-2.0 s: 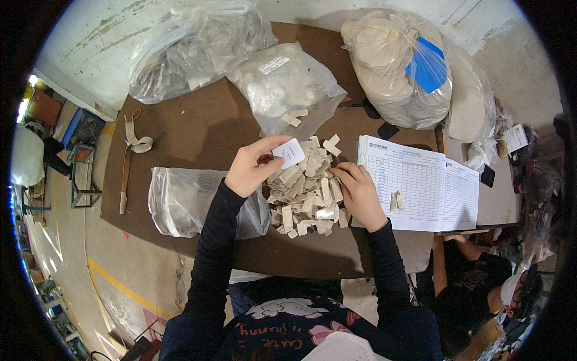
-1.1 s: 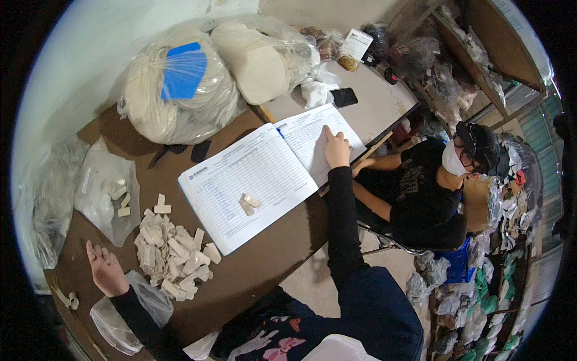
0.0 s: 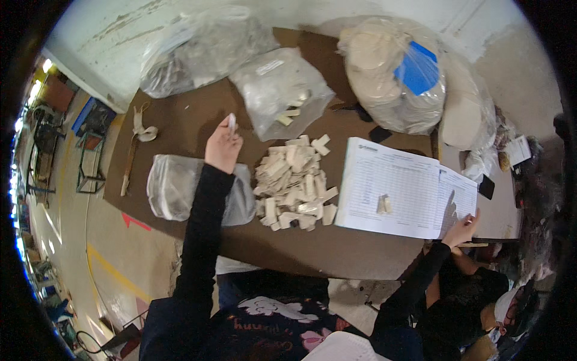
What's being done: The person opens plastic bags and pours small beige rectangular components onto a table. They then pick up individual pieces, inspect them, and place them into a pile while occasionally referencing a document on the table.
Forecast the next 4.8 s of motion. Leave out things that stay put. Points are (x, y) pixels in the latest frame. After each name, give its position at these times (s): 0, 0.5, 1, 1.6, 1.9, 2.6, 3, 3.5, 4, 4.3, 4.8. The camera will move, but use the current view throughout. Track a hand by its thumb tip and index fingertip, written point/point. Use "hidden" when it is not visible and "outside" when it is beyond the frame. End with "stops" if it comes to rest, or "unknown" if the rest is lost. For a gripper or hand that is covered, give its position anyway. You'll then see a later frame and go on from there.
small white paper tag: (232, 122) (243, 129) (234, 124) (240, 123) (239, 125) (245, 127) (242, 126) (241, 126) stops
clear labeled bag of beige pieces: (281, 93) (281, 93) (266, 39) (354, 66) (337, 53) (330, 32) (331, 30) (335, 32) stops
left hand: (226, 129)/(231, 116) (237, 133)/(235, 115) (230, 129)/(228, 115) (235, 128)/(235, 115) (235, 130)/(235, 118) (241, 131)/(241, 118) (238, 130)/(238, 117) stops
right hand: (468, 214)/(477, 208) (340, 147)/(331, 136) (309, 28)/(310, 26) (395, 23)/(393, 17) (321, 86)/(367, 54) (359, 26)/(359, 17) (360, 31)/(364, 19) (357, 46)/(363, 27) stops

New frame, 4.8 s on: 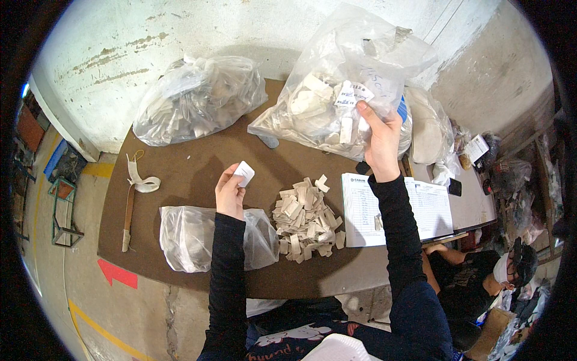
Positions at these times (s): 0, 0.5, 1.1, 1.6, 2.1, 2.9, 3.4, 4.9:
small white paper tag: (243, 173) (243, 173) (245, 172) (237, 177) (238, 178) (237, 182) (237, 182) (227, 183)
clear labeled bag of beige pieces: (343, 92) (343, 93) (326, 115) (325, 126) (325, 125) (318, 132) (322, 130) (327, 127)
left hand: (240, 178)/(237, 166) (240, 178)/(237, 165) (240, 175)/(238, 164) (236, 180)/(234, 168) (229, 173)/(227, 165) (226, 172)/(225, 164) (225, 170)/(223, 163) (228, 192)/(219, 175)

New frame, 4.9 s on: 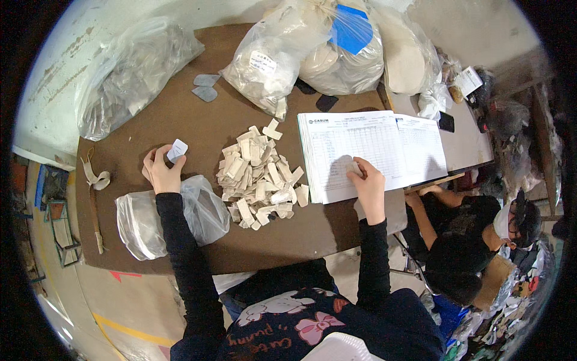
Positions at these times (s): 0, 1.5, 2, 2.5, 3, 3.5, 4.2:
small white paper tag: (178, 151) (219, 146) (208, 141) (214, 141) (200, 137) (197, 141) (187, 141)
small bunch of beige pieces: (353, 168) (310, 155) hidden hidden hidden hidden hidden
left hand: (180, 161)/(166, 146) (210, 156)/(211, 141) (198, 152)/(200, 138) (201, 143)/(203, 132) (186, 134)/(191, 128) (185, 136)/(189, 128) (173, 137)/(177, 131)
right hand: (352, 173)/(357, 160) (313, 157)/(310, 147) (303, 157)/(301, 145) (229, 243)/(231, 198) (273, 213)/(269, 209) stops

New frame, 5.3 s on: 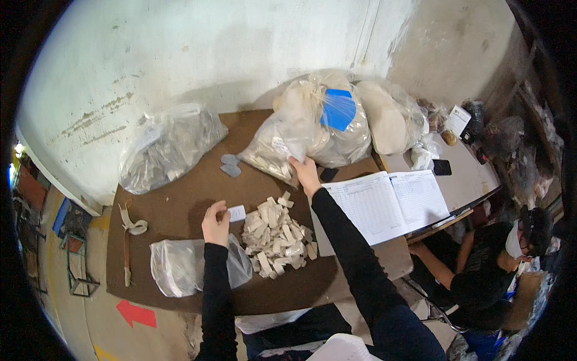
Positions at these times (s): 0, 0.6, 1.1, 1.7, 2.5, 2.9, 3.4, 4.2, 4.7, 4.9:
clear labeled bag of beige pieces: (278, 147) (347, 168) (365, 181) (362, 202) (348, 203) (344, 193) (355, 163) stops
small white plastic bag of pieces: hidden hidden hidden hidden (386, 170) (405, 162) (361, 214) (348, 211) (347, 222) (346, 223)
left hand: (227, 214)/(223, 202) (232, 212)/(230, 201) (334, 209)/(316, 176) (320, 222)/(324, 207) (303, 217)/(314, 204) (298, 211)/(307, 193) (359, 226)/(358, 205) (342, 245)/(341, 183) (330, 252)/(343, 186) (328, 253)/(343, 186)
right hand: (289, 157)/(290, 157) (364, 184)/(358, 178) (416, 187)/(408, 174) (390, 190)/(383, 182) (418, 144)/(412, 147) (447, 124)/(434, 122) (402, 216)/(392, 208) (355, 240)/(361, 224) (361, 245)/(358, 235) (360, 247)/(358, 237)

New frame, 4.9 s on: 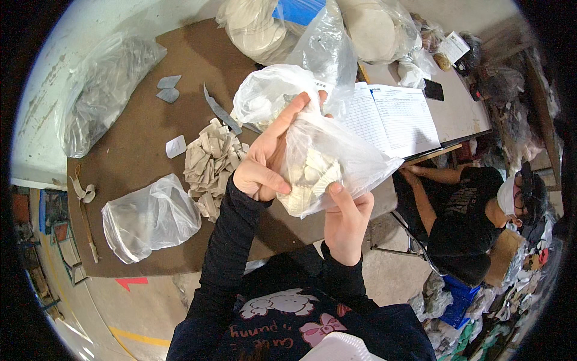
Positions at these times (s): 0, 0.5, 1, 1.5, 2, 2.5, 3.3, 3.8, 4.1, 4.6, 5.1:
clear labeled bag of beige pieces: (325, 59) (325, 59) (325, 59) (325, 59) (325, 59) (325, 59) (325, 59) (325, 59) (325, 59) (254, 85) (185, 30)
small white plastic bag of pieces: (313, 149) (313, 147) (310, 144) (311, 145) (310, 145) (309, 146) (311, 134) (351, 159) (394, 161) (277, 59) (189, 10)
left hand: (286, 197)/(309, 95) (286, 200)/(309, 96) (281, 165)/(304, 92) (278, 154)/(303, 94) (292, 156)/(304, 95) (291, 153)/(303, 93) (310, 141)/(314, 100) (352, 184)/(350, 171) (230, 157)/(235, 140) (169, 140)/(171, 129) (151, 142)/(151, 133)
right hand: (334, 184)/(330, 169) (336, 183)/(332, 167) (344, 174)/(332, 165) (343, 177)/(331, 170) (354, 182)/(334, 182) (355, 182)/(332, 183) (351, 182)/(375, 165) (367, 180)/(368, 170) (411, 151)/(413, 135) (294, 79)/(290, 54) (206, 16)/outside

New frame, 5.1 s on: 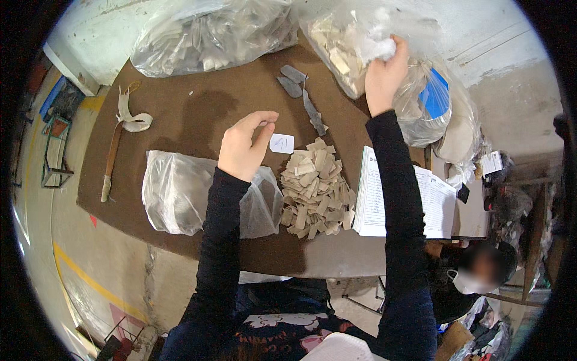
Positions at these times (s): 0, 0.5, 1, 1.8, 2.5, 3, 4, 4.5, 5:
small white plastic bag of pieces: (377, 41) (339, 69) stops
long gray strip: (312, 111) (312, 105) (298, 113) (298, 113) (301, 114) (261, 88) stops
beige rectangular piece: hidden hidden (321, 118) (323, 119) (357, 165) (353, 187) (347, 182) (353, 191) (347, 187)
left hand: (273, 125)/(276, 116) (275, 130)/(277, 119) (271, 129)/(273, 120) (274, 133)/(276, 125) (306, 142)/(306, 132) (333, 172)/(334, 161) (335, 182)/(342, 177) (333, 189)/(338, 176) (336, 191)/(339, 178)
right hand: (382, 55)/(391, 38) (322, 114)/(329, 94) (328, 115)/(330, 110) (326, 126)/(325, 117) (360, 172)/(356, 159) (352, 193)/(360, 182) (353, 188)/(355, 185) (359, 193)/(363, 192) (355, 189)/(355, 182)

